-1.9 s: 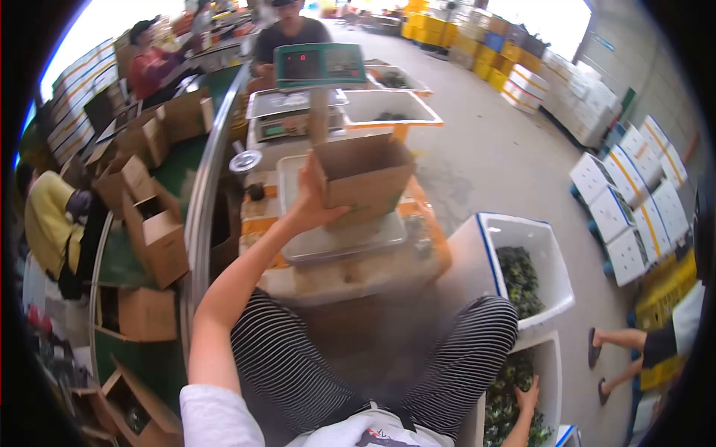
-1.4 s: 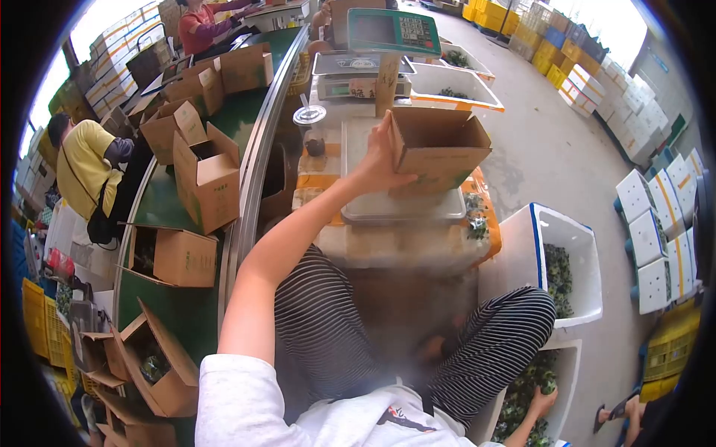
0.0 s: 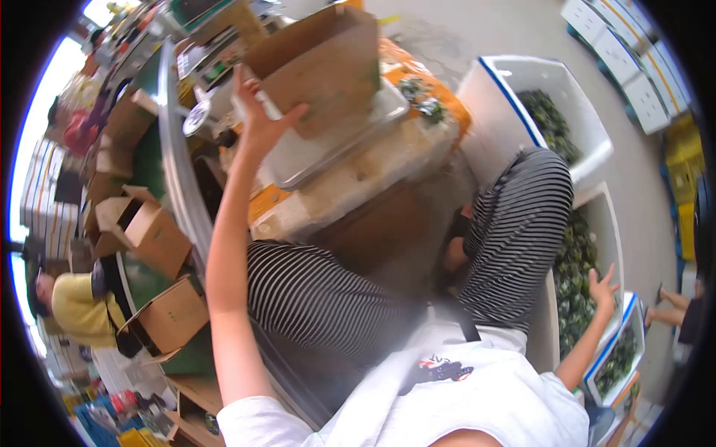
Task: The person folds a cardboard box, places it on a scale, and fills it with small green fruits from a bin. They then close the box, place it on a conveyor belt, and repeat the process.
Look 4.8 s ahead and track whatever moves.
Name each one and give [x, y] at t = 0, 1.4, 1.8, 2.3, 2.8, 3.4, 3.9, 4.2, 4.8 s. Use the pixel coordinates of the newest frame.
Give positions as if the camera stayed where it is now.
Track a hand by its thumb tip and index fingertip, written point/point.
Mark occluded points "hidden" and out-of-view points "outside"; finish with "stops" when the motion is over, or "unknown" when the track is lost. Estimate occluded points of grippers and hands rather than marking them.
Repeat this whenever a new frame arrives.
brown cardboard box with green print: [317, 76] [320, 71] [327, 67] [312, 66] [311, 65] [308, 67] [311, 83] [330, 58] [325, 72]
handful of wrapped green fruits: hidden [608, 302] [577, 72] hidden hidden hidden hidden hidden hidden
left hand: [304, 109]/[236, 71] [283, 99]/[239, 65] [312, 97]/[240, 59] [297, 87]/[238, 61] [297, 90]/[233, 70] [301, 90]/[239, 67] [282, 88]/[260, 78] [329, 83]/[307, 61] [321, 121]/[242, 80]
right hand: [592, 271]/[615, 263] [613, 297]/[607, 298] [585, 77]/[574, 55] [513, 28]/outside [568, 317]/[570, 313] [615, 110]/[612, 108] [336, 28]/[329, 21] [306, 45]/[316, 44] outside

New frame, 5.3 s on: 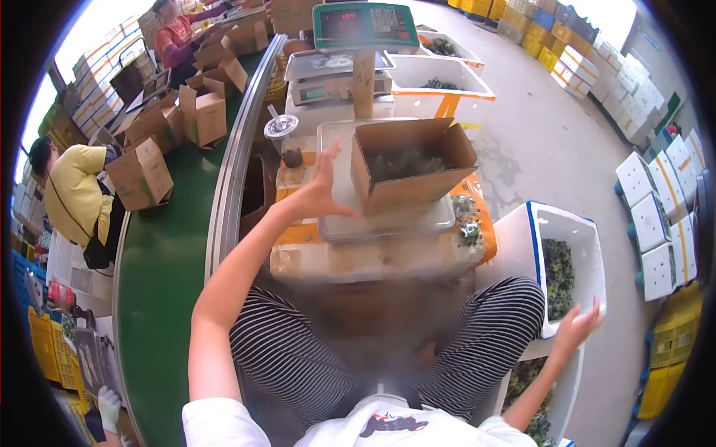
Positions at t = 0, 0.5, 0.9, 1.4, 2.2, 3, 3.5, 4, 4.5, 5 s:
brown cardboard box with green print: [409, 170] [409, 170] [409, 170] [400, 165] [406, 167] [157, 217] [160, 260] [231, 175] [379, 175] [379, 174]
left hand: [357, 217]/[337, 137] [356, 198]/[334, 130] [344, 175]/[325, 134] [387, 162]/[381, 163] [395, 144]/[358, 145] [110, 205]/[131, 197] [122, 246]/[141, 244] [182, 169]/[194, 145] [335, 133]/[326, 148] [317, 121]/[303, 130]
right hand: [583, 308]/[599, 298] [521, 403]/[531, 400] [577, 331]/[584, 325] [430, 130]/[447, 154] [442, 132]/[438, 129] [513, 160]/[503, 153] [479, 146]/[467, 144] [457, 151]/[446, 151] [475, 162]/[464, 158] [473, 160]/[461, 157]

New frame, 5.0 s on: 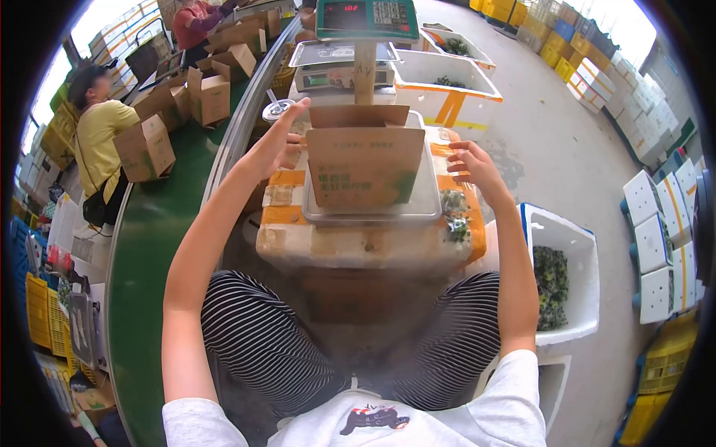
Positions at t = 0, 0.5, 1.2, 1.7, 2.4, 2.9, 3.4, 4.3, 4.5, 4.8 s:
brown cardboard box with green print: [364, 159] [363, 159] [382, 152] [139, 196] [159, 192] stops
brown cardboard box with green print: hidden hidden hidden [342, 291] [342, 291] [345, 293] [328, 303] [348, 181] [361, 178] [367, 156]
left hand: [302, 103]/[296, 113] [324, 138]/[333, 147] [340, 125]/[339, 130] [102, 208]/[118, 196] [80, 186]/[84, 181] [326, 266]/[337, 265] [332, 291]/[323, 290] [386, 170]/[372, 144] [372, 180]/[378, 137] [340, 166]/[321, 178]
right hand: [462, 152]/[451, 149] [426, 138]/[420, 127] [431, 159]/[417, 148] [409, 172]/[391, 168] [372, 314]/[366, 293] [358, 305]/[352, 283] [354, 297]/[348, 287] [385, 121]/[380, 101] [412, 137]/[412, 110] [454, 136]/[449, 109]

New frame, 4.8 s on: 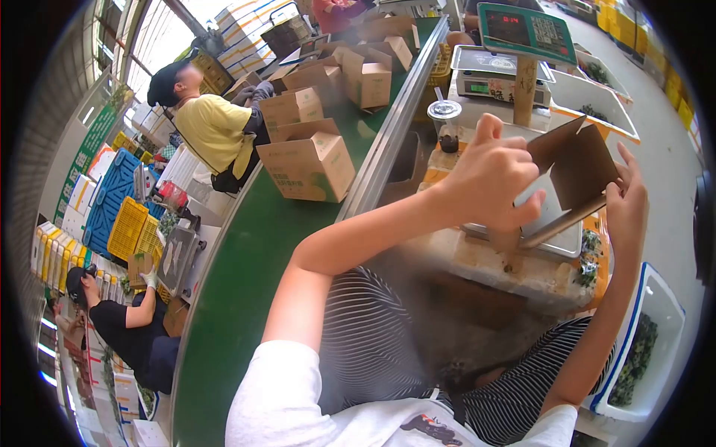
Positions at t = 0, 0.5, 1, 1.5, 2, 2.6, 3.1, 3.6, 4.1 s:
brown cardboard box with green print: [556, 184] [542, 187] [544, 190] [548, 187] [556, 171] [549, 156] [540, 132] [538, 150] [504, 135]
left hand: [529, 186]/[509, 193] [561, 198]/[584, 178] [548, 124]/[558, 133] [521, 156]/[510, 157] [502, 211]/[523, 213] [519, 179]/[510, 105] [518, 146]/[503, 80] [508, 151]/[509, 138] [466, 120]/[468, 111]
right hand: [615, 180]/[613, 152] [602, 187]/[590, 164] [578, 136]/[585, 145] [580, 151]/[577, 143] [576, 165]/[565, 159] [560, 152]/[562, 152] [557, 112]/[563, 91] [568, 134]/[572, 115] outside

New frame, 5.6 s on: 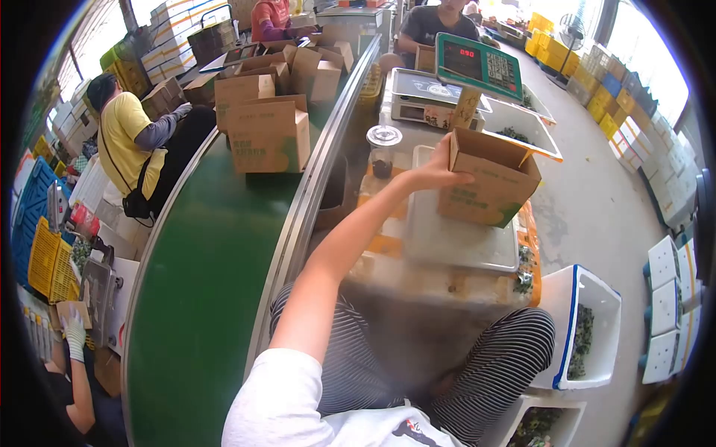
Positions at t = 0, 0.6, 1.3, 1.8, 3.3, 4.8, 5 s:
brown cardboard box with green print: [488, 179] [488, 183] [489, 184] [492, 183] [489, 184] [500, 200] [500, 200]
small wrapped green fruit: hidden hidden hidden hidden hidden outside [626, 376]
left hand: [470, 182]/[456, 131] [468, 185]/[459, 135] [465, 189]/[457, 135] [472, 186]/[461, 133] [469, 193]/[458, 134] [488, 163]/[486, 123] [485, 158]/[492, 148]
right hand: [535, 439]/[547, 439] [606, 345]/[623, 330] [582, 207]/[585, 190] outside [608, 219]/[614, 201] outside [618, 383]/[631, 385]

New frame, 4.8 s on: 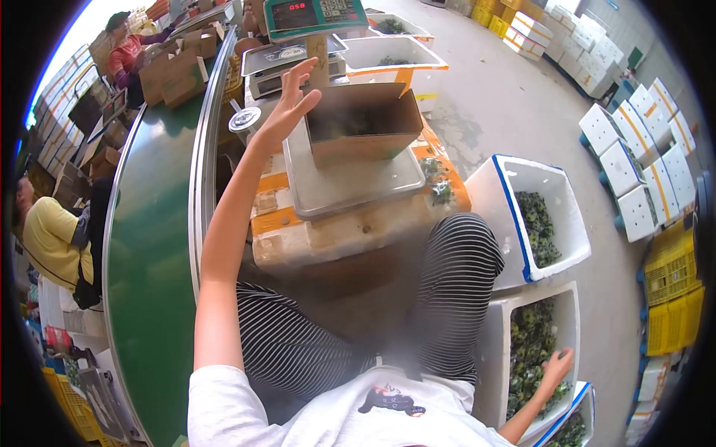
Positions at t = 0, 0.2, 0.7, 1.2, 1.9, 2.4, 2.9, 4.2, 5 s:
brown cardboard box with green print: [362, 125] [362, 125] [362, 125] [362, 125] [362, 125] [362, 125] [362, 125] [357, 115] [320, 118]
small wrapped green fruit: [559, 358] [598, 248] hidden hidden hidden hidden hidden hidden hidden
left hand: [322, 95]/[315, 60] [324, 92]/[333, 79] [322, 86]/[331, 79] [313, 85]/[326, 77] [320, 94]/[327, 87] [334, 102]/[340, 88] [327, 92]/[332, 80] [318, 88]/[325, 84] [291, 83]/[294, 81]
right hand: [557, 353]/[563, 350] [592, 258]/[611, 255] [488, 226]/[484, 211] [512, 376]/[522, 372] [602, 297]/[605, 298] [422, 183]/[416, 174] [523, 350]/[534, 343] [547, 323]/[545, 324] [539, 223]/[543, 210]

